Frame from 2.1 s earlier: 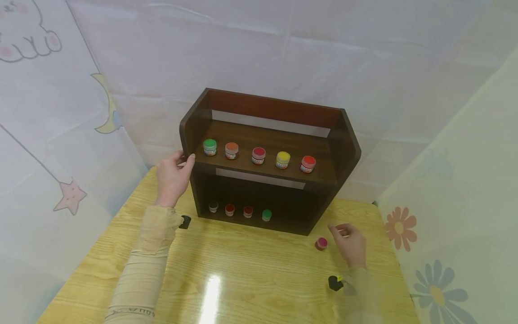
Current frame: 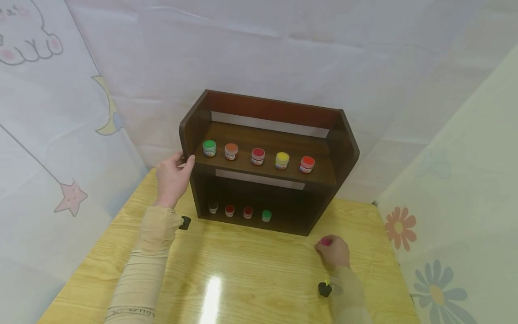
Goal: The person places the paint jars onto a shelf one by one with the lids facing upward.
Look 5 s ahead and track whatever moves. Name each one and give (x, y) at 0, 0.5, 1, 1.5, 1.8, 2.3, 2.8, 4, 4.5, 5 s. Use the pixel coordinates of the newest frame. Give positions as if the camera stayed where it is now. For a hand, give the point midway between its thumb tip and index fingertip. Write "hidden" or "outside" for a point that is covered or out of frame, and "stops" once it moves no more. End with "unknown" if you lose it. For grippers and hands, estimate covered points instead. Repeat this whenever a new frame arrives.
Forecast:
magenta paint jar: (326, 242) (329, 240) (330, 238) (324, 237) (320, 233) (314, 222) (311, 215) (305, 205) (303, 202) (301, 200)
right hand: (325, 245) (329, 242) (327, 237) (325, 239) (321, 235) (314, 224) (314, 216) (307, 205) (305, 202) (303, 201)

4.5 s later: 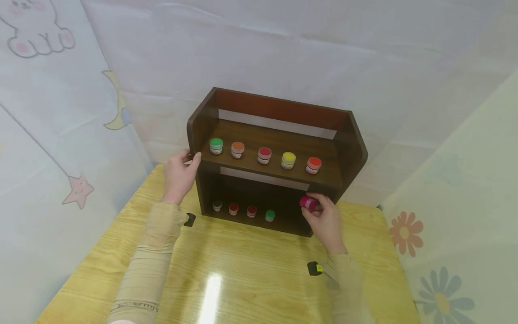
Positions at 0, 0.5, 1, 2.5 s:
magenta paint jar: (308, 202) (306, 201) (304, 202) (294, 212)
right hand: (310, 203) (308, 201) (307, 202) (296, 213)

